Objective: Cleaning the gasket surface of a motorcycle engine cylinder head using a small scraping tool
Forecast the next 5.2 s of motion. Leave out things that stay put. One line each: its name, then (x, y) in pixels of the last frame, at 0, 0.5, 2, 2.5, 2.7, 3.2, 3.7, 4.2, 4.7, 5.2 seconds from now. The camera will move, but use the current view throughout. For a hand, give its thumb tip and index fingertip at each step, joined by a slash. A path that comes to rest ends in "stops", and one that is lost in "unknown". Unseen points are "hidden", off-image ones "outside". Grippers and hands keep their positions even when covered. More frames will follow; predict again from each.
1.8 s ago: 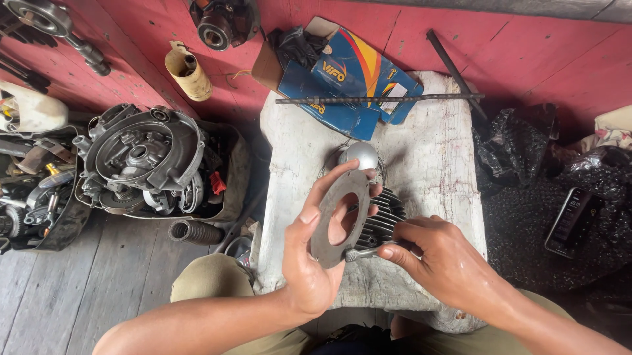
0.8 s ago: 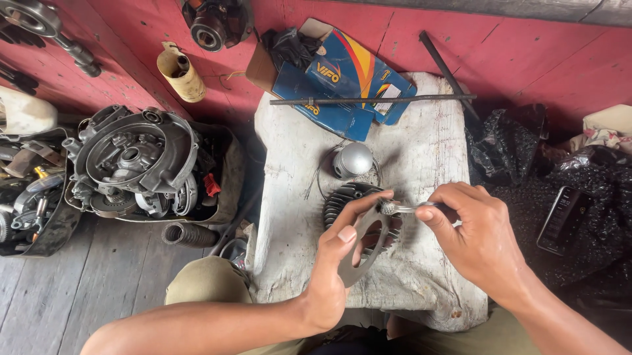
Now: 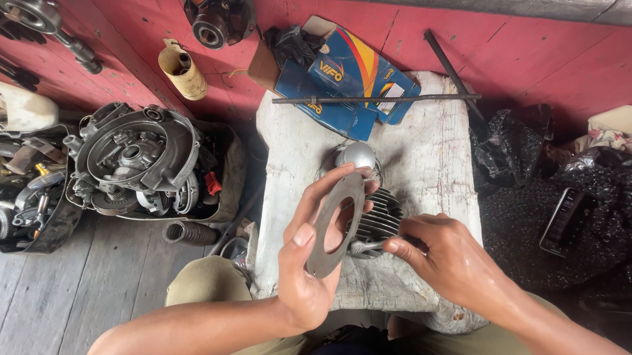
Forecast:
flat gray metal ring gasket: (337, 225) (365, 231) (410, 251) (408, 250) (403, 248) (407, 254) (411, 262) (388, 221) (381, 226) (378, 229)
toothbrush with blue handle: (390, 243) (389, 253) (369, 315) (365, 314) (366, 312) (364, 317) (363, 321) (378, 296) (397, 237) (412, 225)
left hand: (309, 227)/(351, 172) (347, 233)/(383, 188) (422, 283)/(445, 239) (410, 285)/(439, 237) (398, 270)/(426, 230) (413, 285)/(432, 247) (418, 300)/(431, 253) (399, 246)/(415, 209) (381, 188)/(422, 198) (381, 197)/(417, 199)
right hand: (386, 244)/(405, 252) (383, 266)/(393, 255) (362, 354)/(361, 270) (360, 341)/(370, 267) (362, 341)/(362, 261) (355, 354)/(360, 278) (359, 351)/(368, 274) (367, 323)/(399, 280) (403, 244)/(414, 233) (412, 233)/(427, 227)

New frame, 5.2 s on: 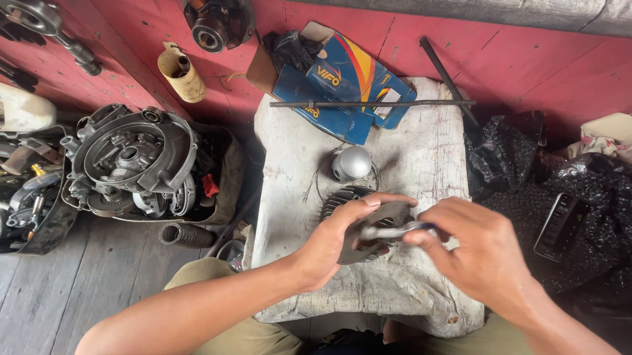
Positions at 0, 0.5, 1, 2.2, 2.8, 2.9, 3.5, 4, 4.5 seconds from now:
flat gray metal ring gasket: (373, 233) (377, 232) (374, 231) (371, 229) (369, 230) (368, 229) (353, 214) (343, 209) (351, 215)
toothbrush with blue handle: (407, 229) (390, 246) (389, 244) (393, 248) (421, 235) (387, 257) (408, 245) (408, 217) (390, 254)
left hand: (377, 201)/(412, 203) (376, 205)/(413, 205) (373, 204)/(408, 201) (368, 204)/(406, 199) (370, 204)/(408, 199) (369, 204)/(406, 198) (332, 187)/(383, 169) (315, 184)/(368, 162) (328, 193)/(380, 168)
right hand: (406, 237)/(422, 231) (389, 261)/(403, 241) (388, 257)/(405, 242) (391, 262)/(415, 257) (418, 247)/(428, 247) (385, 268)/(414, 266) (409, 254)/(426, 263) (410, 223)/(428, 241) (393, 263)/(418, 266)

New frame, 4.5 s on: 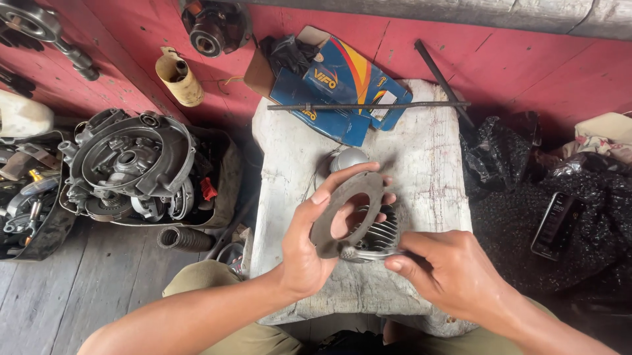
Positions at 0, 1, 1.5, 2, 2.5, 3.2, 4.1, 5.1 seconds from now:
flat gray metal ring gasket: (348, 215) (338, 209) (337, 207) (359, 224) (360, 228) (349, 221) (341, 216) (354, 224)
toothbrush with blue handle: (387, 254) (394, 232) (400, 213) (387, 244) (400, 227) (380, 245) (384, 246) (404, 216)
left hand: (324, 194)/(376, 169) (310, 187)/(359, 160) (312, 181)/(358, 161) (352, 193)/(388, 187) (354, 193)/(395, 190) (332, 196)/(376, 177) (318, 190)/(366, 169) (339, 197)/(383, 182)
right hand: (390, 263)/(415, 265) (396, 235)/(410, 248) (401, 219)/(436, 240) (387, 252)/(413, 252) (401, 234)/(433, 243) (383, 253)/(407, 267) (388, 251)/(408, 268) (409, 226)/(433, 243)

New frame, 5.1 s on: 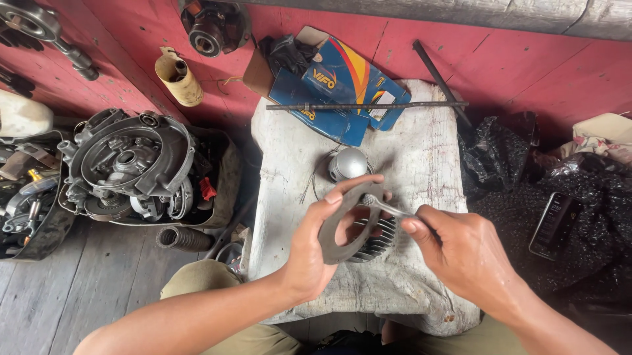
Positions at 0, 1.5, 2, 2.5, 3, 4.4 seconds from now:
flat gray metal ring gasket: (353, 223) (358, 234) (340, 207) (358, 231) (352, 224) (359, 232)
toothbrush with blue handle: (403, 215) (387, 228) (380, 244) (396, 221) (411, 211) (383, 240)
left hand: (338, 196)/(381, 181) (349, 199)/(389, 195) (312, 173)/(364, 163) (343, 196)/(390, 192) (341, 193)/(383, 182) (348, 197)/(389, 194)
right hand: (408, 225)/(432, 242) (392, 238)/(400, 244) (383, 253)/(403, 259) (397, 231)/(418, 237) (414, 221)/(438, 242) (387, 248)/(405, 254)

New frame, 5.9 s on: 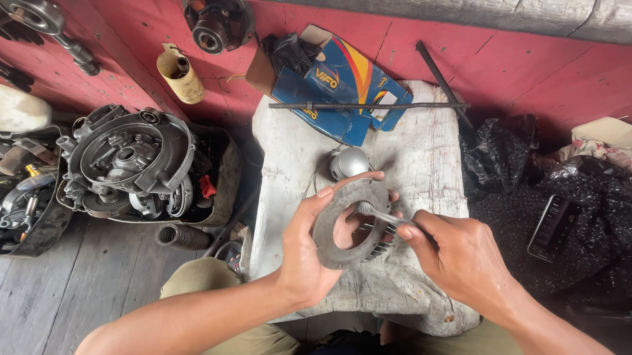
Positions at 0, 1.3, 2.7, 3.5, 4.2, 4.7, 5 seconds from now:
flat gray metal ring gasket: (352, 224) (328, 213) (332, 211) (321, 207) (355, 235) (347, 234) (330, 219)
toothbrush with blue handle: (399, 222) (374, 256) (388, 237) (385, 242) (371, 256) (400, 218) (394, 224)
left hand: (330, 189)/(382, 178) (303, 187)/(346, 164) (295, 180)/(347, 161) (282, 178)/(334, 152) (339, 207)/(379, 193) (329, 202)/(371, 186) (301, 187)/(351, 168)
right hand: (405, 231)/(426, 244) (379, 263)/(394, 268) (393, 246)/(415, 255) (387, 252)/(407, 259) (379, 266)/(392, 266) (404, 229)/(425, 245) (400, 233)/(416, 248)

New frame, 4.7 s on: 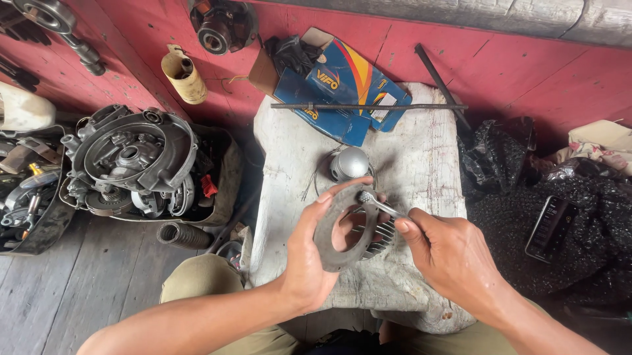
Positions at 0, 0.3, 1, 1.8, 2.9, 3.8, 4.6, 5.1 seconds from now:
flat gray metal ring gasket: (347, 228) (331, 212) (323, 208) (353, 238) (318, 205) (353, 237) (382, 239) (374, 331)
toothbrush with blue handle: (399, 215) (393, 221) (368, 255) (380, 238) (372, 250) (391, 225) (449, 231) (381, 257)
left hand: (330, 196)/(371, 182) (303, 181)/(351, 164) (296, 184)/(336, 161) (340, 207)/(375, 197) (290, 181)/(330, 158) (342, 205)/(377, 196) (339, 163)/(361, 163) (407, 197)/(422, 250)
right hand: (402, 226)/(423, 242) (399, 230)/(415, 245) (373, 262)/(389, 270) (384, 246)/(398, 256) (376, 255)/(392, 273) (396, 235)/(411, 252) (417, 235)/(419, 243) (369, 292)/(388, 304)

